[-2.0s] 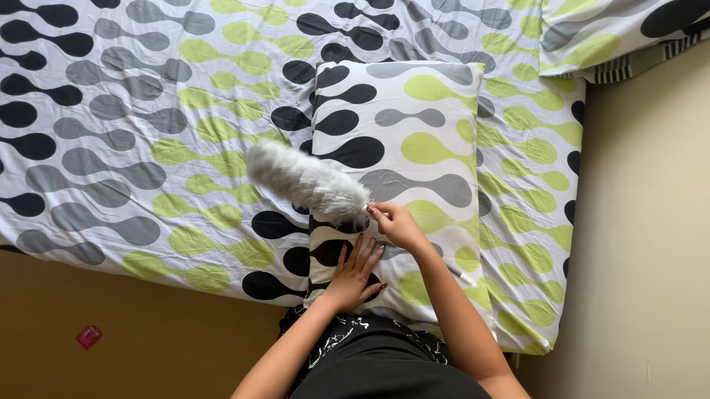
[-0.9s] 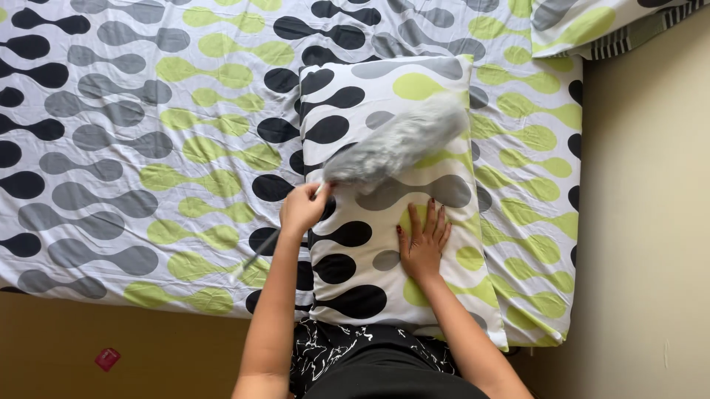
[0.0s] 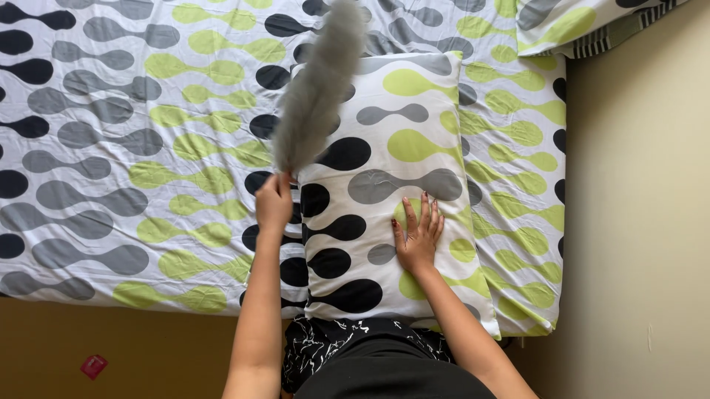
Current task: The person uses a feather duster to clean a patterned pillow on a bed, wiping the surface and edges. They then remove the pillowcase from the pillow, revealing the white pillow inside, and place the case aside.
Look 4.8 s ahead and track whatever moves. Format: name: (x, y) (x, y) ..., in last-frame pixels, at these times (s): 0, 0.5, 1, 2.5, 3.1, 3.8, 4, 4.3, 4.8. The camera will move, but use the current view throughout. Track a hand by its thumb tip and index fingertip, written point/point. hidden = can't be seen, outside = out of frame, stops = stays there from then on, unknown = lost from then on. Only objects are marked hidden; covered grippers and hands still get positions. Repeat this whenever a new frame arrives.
gray feather duster: (311, 102) (302, 134) (437, 104) (444, 99) (503, 139) (485, 165) (392, 210) (486, 195) (470, 186)
left hand: (285, 173)/(286, 181) (307, 190)/(321, 197) (399, 202)/(389, 201) (383, 222)/(374, 227) (379, 214)/(371, 221) (376, 207)/(368, 215) stops
right hand: (393, 224)/(404, 200) (391, 222)/(407, 201) (437, 167)/(440, 157) (465, 139)/(464, 130) (491, 179)/(494, 170) (474, 206)/(480, 200) (447, 254)/(436, 227) (479, 251)/(489, 235) (466, 250)/(469, 236)

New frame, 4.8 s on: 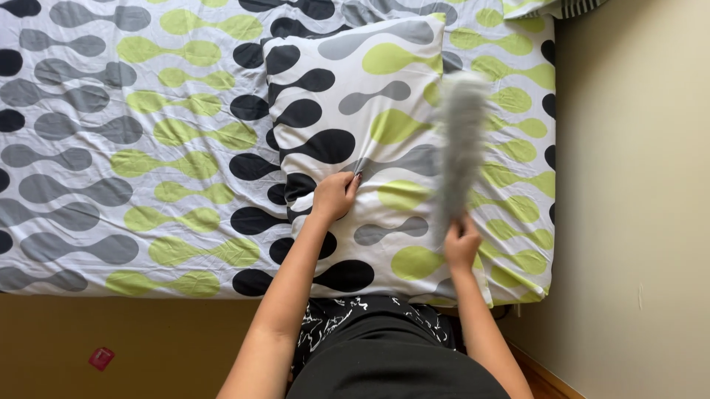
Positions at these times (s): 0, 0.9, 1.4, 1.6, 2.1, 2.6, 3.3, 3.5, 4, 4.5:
gray feather duster: (459, 155) (419, 71) (393, 39) (320, 148) (334, 79) (384, 73) (353, 177) (448, 102) (449, 137) (460, 174)
left hand: (359, 181)/(352, 189) (365, 183)/(357, 189) (364, 186)/(359, 191) (364, 187)/(359, 192) (362, 186)/(357, 192) (363, 186)/(356, 193) (360, 198)/(354, 194) (361, 197)/(353, 196) (358, 196)/(350, 198) (353, 199)/(345, 202)
right hand: (457, 220)/(460, 206) (457, 131)/(449, 101) (414, 92)/(401, 67) (378, 123)/(350, 111) (395, 106)/(375, 88) (418, 134)/(403, 112) (428, 197)/(397, 182) (459, 167)/(458, 140) (461, 195)/(463, 173) (464, 223)/(466, 215)

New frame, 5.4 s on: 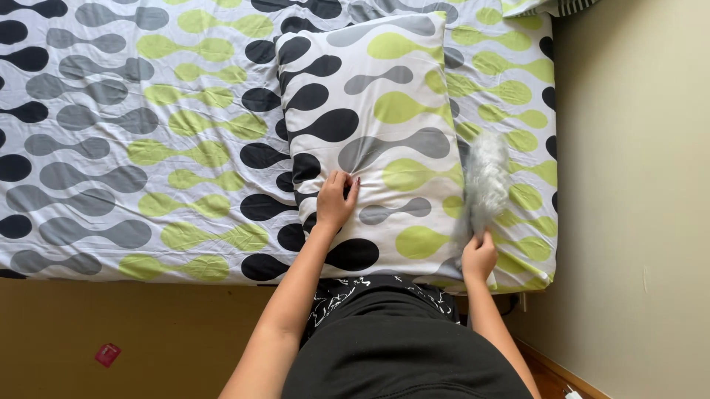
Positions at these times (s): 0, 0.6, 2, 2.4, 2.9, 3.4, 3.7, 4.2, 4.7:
gray feather duster: (484, 191) (482, 180) (417, 165) (421, 112) (306, 208) (283, 246) (312, 167) (398, 142) (369, 187)
patterned pillow: (374, 150) (373, 145) (349, 133) (347, 130) (354, 129) (362, 129) (376, 132) (374, 132) (379, 125)
left hand: (357, 182)/(349, 183) (352, 181)/(345, 182) (271, 211)/(264, 216) (272, 241)/(270, 239) (270, 247)/(266, 242) (276, 255)/(290, 246) (283, 268)/(303, 260) (279, 254)/(304, 253) (287, 256)/(302, 257)
right hand: (477, 234)/(485, 223) (478, 217)/(479, 222) (425, 224)/(435, 217) (435, 178)/(445, 161) (363, 234)/(345, 211) (340, 257)/(317, 239) (350, 218)/(339, 193) (407, 195)/(412, 193) (409, 235)/(415, 227)

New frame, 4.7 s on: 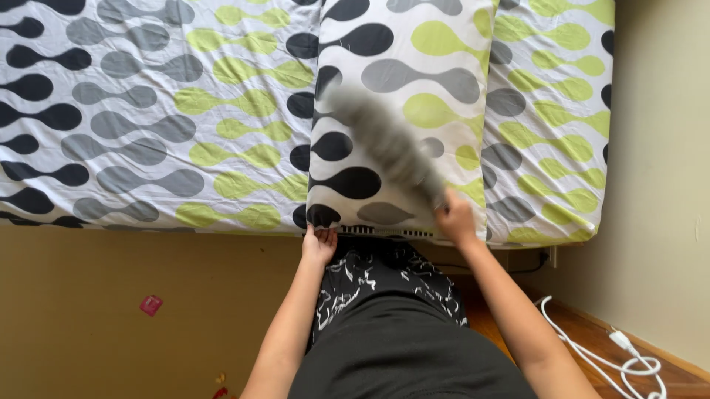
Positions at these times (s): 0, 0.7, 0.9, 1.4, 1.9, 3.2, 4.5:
gray feather duster: (393, 151) (289, 211) (420, 92) (365, 183) (356, 226) (410, 185) (509, 144)
left hand: (308, 223)/(322, 224) (316, 233)/(329, 232) (314, 234)/(329, 232) (317, 230)/(334, 229) (307, 230)/(331, 222) (335, 211)/(352, 226) (339, 224)/(342, 223)
right hand: (434, 200)/(440, 192) (354, 213)/(331, 196) (433, 154)/(437, 138) (424, 226)/(421, 207) (410, 256)/(409, 243) (439, 233)/(448, 221) (515, 190)/(500, 182)

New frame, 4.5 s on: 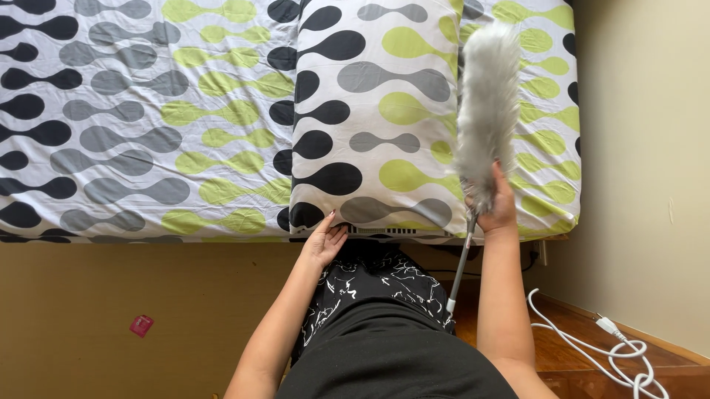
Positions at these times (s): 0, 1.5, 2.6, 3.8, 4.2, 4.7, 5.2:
gray feather duster: (486, 124) (323, 231) (365, 137) (488, 130) (368, 128) (370, 91) (504, 30)
left hand: (332, 214)/(336, 214) (327, 231)/(335, 228) (338, 241)/(337, 229) (355, 175)/(325, 155) (366, 155)/(340, 130) (361, 149)/(335, 128) (364, 146)/(337, 124)
right hand: (494, 166)/(481, 162) (379, 244)/(389, 245) (400, 209)/(405, 215) (468, 179)/(466, 190) (425, 175)/(429, 181) (434, 149)/(431, 147) (490, 86)/(482, 107)

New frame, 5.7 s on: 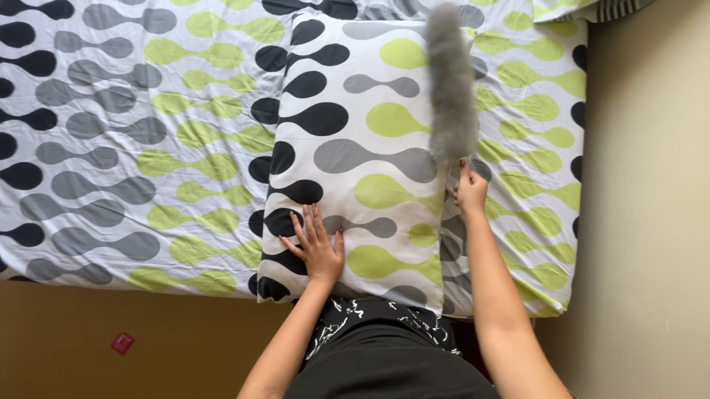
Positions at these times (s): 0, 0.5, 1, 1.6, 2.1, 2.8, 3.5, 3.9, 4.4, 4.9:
gray feather duster: (451, 94) (420, 107) (367, 167) (295, 118) (333, 133) (227, 105) (230, 89) (215, 112) (245, 106) (244, 99)
left hand: (339, 230)/(313, 208) (338, 232)/(311, 210) (344, 232)/(311, 210) (318, 183)/(309, 167) (281, 172)/(274, 164) (234, 151)/(228, 154) (238, 160)/(235, 152) (222, 162)/(218, 159) (242, 154)/(239, 154) (236, 158)/(228, 144)
right hand: (459, 161)/(454, 179) (443, 174)/(443, 183) (398, 248)/(400, 246) (371, 238)/(375, 222) (371, 230)/(383, 204) (376, 229)/(388, 206) stops

